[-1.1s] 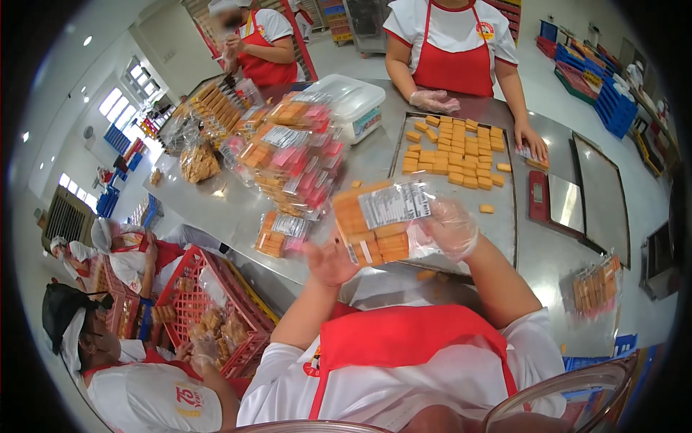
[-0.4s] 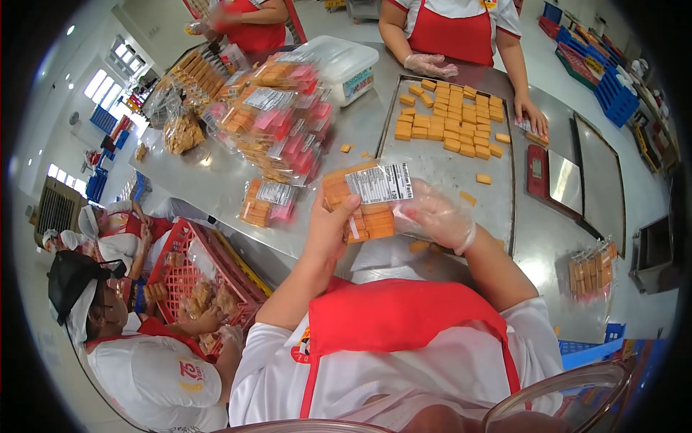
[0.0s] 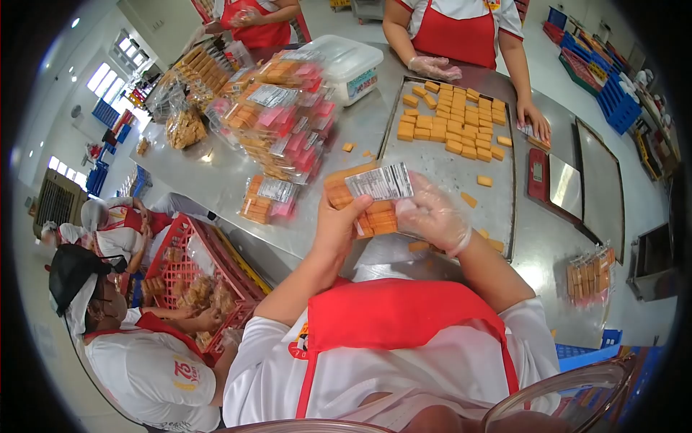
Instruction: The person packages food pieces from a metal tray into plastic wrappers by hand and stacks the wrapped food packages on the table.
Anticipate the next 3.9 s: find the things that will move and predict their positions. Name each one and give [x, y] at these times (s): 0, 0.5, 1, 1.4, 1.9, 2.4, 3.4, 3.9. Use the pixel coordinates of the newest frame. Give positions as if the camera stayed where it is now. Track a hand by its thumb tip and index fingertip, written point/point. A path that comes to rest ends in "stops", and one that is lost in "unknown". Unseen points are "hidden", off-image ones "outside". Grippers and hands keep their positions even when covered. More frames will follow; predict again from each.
clear labeled plastic package of orange biscuits: [370, 199] [363, 195] [278, 209] [303, 200] [475, 180] [570, 191] [570, 195] [529, 157]
left hand: [369, 196]/[356, 172] [354, 192]/[336, 166] [269, 206]/[258, 179] [296, 197]/[294, 161] [368, 210]/[351, 177] [242, 209]/[228, 206] [219, 221]/[221, 210] [245, 216]/[228, 208]
right hand: [399, 218]/[389, 197] [402, 225]/[389, 203] [447, 225]/[436, 210] [457, 226]/[458, 221] [483, 205]/[488, 186] [577, 207]/[563, 209] [577, 220]/[561, 221] [542, 172]/[535, 170]

